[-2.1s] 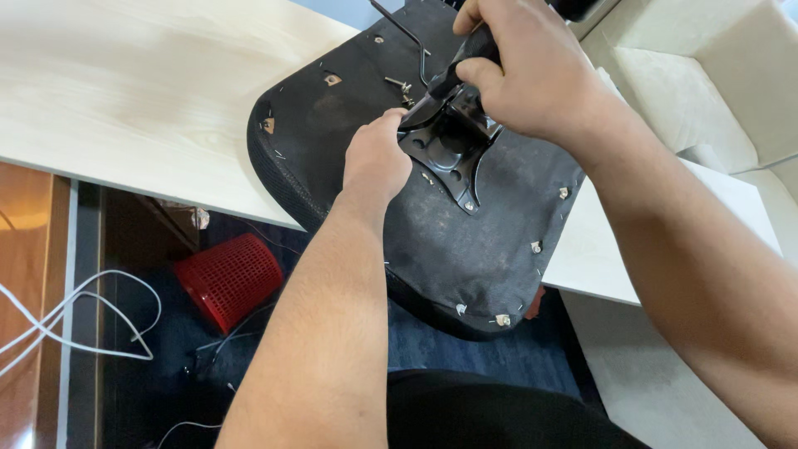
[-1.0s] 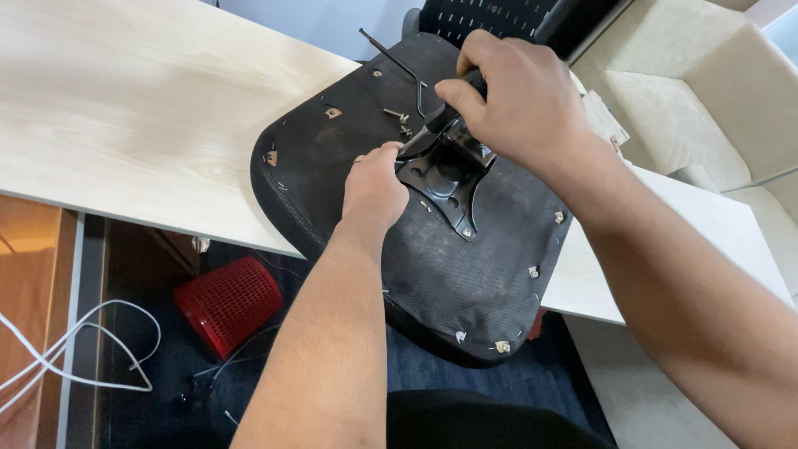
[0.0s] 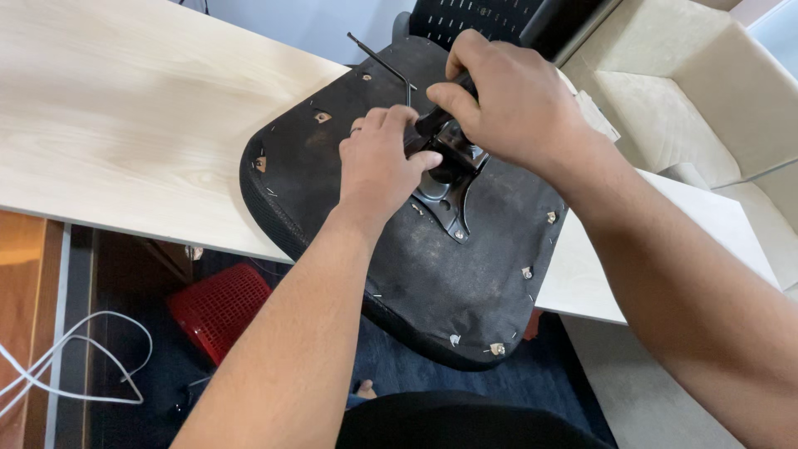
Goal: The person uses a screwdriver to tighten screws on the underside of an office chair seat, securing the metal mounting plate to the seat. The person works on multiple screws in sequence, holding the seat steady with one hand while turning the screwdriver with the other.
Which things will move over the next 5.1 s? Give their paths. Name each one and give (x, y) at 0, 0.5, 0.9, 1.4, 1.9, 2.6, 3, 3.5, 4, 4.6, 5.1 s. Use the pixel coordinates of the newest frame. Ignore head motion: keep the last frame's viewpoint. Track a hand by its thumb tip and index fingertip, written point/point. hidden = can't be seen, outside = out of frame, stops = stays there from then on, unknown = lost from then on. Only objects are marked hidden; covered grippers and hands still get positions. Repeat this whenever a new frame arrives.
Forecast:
black-handled screwdriver: (434, 121) (448, 112) (442, 104) (442, 109) (441, 117) (442, 122) (434, 115) (443, 107) stops
left hand: (430, 159)/(412, 124) (446, 127)/(438, 110) (444, 121)/(443, 97) (447, 128)/(444, 105) (451, 131)/(444, 108) (446, 123)/(440, 108) (443, 124)/(432, 104) (444, 130)/(433, 105) (439, 129)/(433, 114) (440, 124)/(433, 106) (433, 121)/(431, 102)
right hand: (444, 99)/(465, 77) (453, 99)/(475, 75) (455, 101)/(451, 67) (445, 102)/(459, 74) (439, 92)/(464, 82) (438, 105)/(459, 85) (434, 93)/(447, 73) (450, 107)/(456, 75) (448, 115)/(443, 74) (442, 96)/(454, 66) (439, 91)/(461, 74)

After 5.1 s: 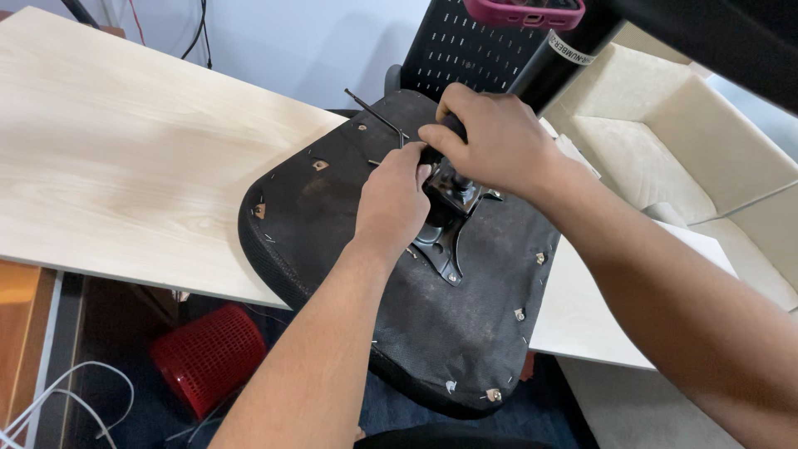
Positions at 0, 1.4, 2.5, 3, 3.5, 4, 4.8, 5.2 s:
left hand: (427, 166)/(425, 148) (436, 171)/(421, 161) (441, 168)/(430, 152) (447, 166)/(431, 152) (447, 166)/(439, 143) (442, 174)/(430, 157) (443, 175)/(429, 147) (435, 172)/(436, 150)
right hand: (433, 139)/(452, 124) (430, 168)/(421, 142) (431, 141)/(450, 131) (438, 140)/(454, 130) (445, 149)/(450, 129) (448, 164)/(441, 136) (438, 145)/(445, 132) (450, 156)/(445, 129)

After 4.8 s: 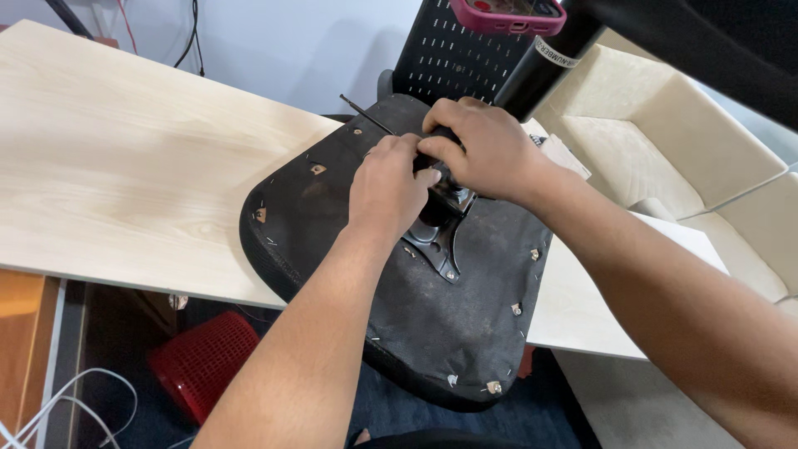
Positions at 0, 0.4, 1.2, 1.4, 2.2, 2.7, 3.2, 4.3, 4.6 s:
black-handled screwdriver: (426, 156) (428, 151) (424, 156) (423, 156) (413, 147) (417, 143) (421, 152) (429, 154) (429, 148)
left hand: (435, 173)/(420, 146) (427, 171)/(427, 149) (425, 172)/(418, 156) (429, 172)/(417, 153) (417, 168)/(412, 147) (418, 169)/(410, 150) (422, 170)/(411, 154) (433, 173)/(417, 153) (424, 170)/(416, 156)
right hand: (429, 144)/(435, 131) (441, 154)/(435, 128) (425, 142)/(433, 123) (422, 147)/(437, 128) (426, 149)/(408, 127) (421, 150)/(417, 119) (416, 142)/(431, 126) (425, 146)/(446, 137) (429, 156)/(422, 124)

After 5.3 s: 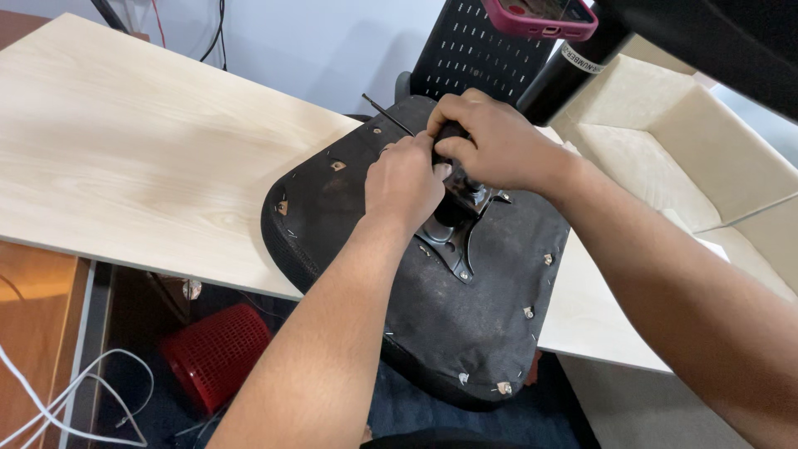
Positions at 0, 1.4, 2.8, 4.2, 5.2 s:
black-handled screwdriver: (441, 147) (456, 157) (456, 152) (448, 156) (450, 158)
left hand: (446, 169)/(431, 149) (456, 179)/(449, 164) (452, 169)/(446, 157) (448, 171)/(441, 154) (449, 178)/(442, 167)
right hand: (446, 148)/(437, 133) (456, 168)/(451, 138) (458, 145)/(457, 123) (443, 138)/(460, 130) (448, 153)/(456, 132)

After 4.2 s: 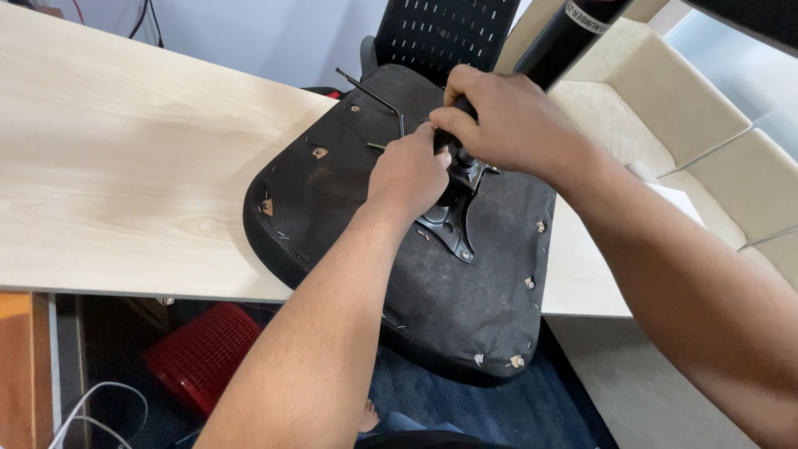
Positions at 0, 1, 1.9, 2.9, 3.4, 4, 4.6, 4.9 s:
left hand: (447, 151)/(436, 132) (448, 158)/(437, 146) (435, 159)/(427, 141) (441, 155)/(423, 131) (436, 152)/(425, 132) (455, 160)/(448, 142) (453, 158)/(443, 142) (448, 158)/(438, 138)
right hand: (444, 117)/(459, 105) (451, 133)/(456, 109) (433, 135)/(443, 117) (434, 114)/(452, 104) (434, 112)/(447, 100) (465, 129)/(469, 123) (468, 141)/(463, 117) (462, 136)/(465, 112)

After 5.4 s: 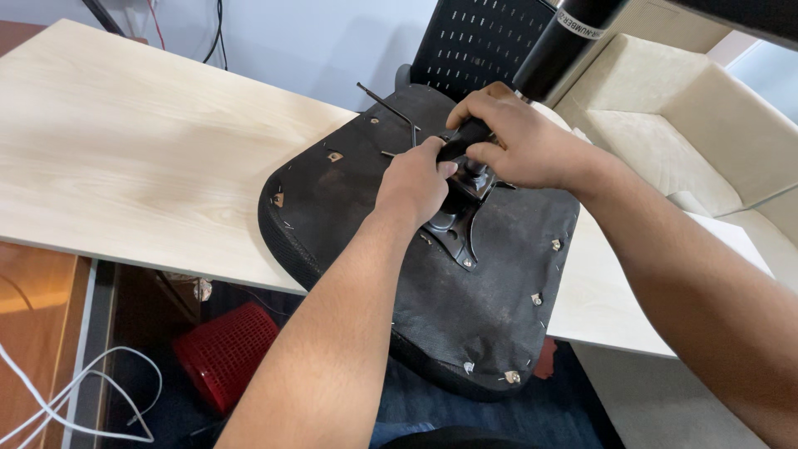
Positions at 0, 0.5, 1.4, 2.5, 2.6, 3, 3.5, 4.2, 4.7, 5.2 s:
left hand: (451, 163)/(443, 148) (450, 163)/(441, 148) (450, 158)/(439, 150) (444, 159)/(436, 143) (442, 156)/(436, 145) (454, 163)/(442, 143) (455, 164)/(444, 143) (444, 160)/(433, 139) (447, 170)/(427, 145) (449, 174)/(437, 155)
right hand: (475, 156)/(457, 126) (453, 139)/(452, 119) (451, 147)/(452, 119) (445, 140)/(452, 114) (448, 142)/(446, 113) (449, 137)/(464, 120) (456, 135)/(471, 120) (442, 148)/(433, 123) (450, 141)/(455, 111) (456, 153)/(467, 132)

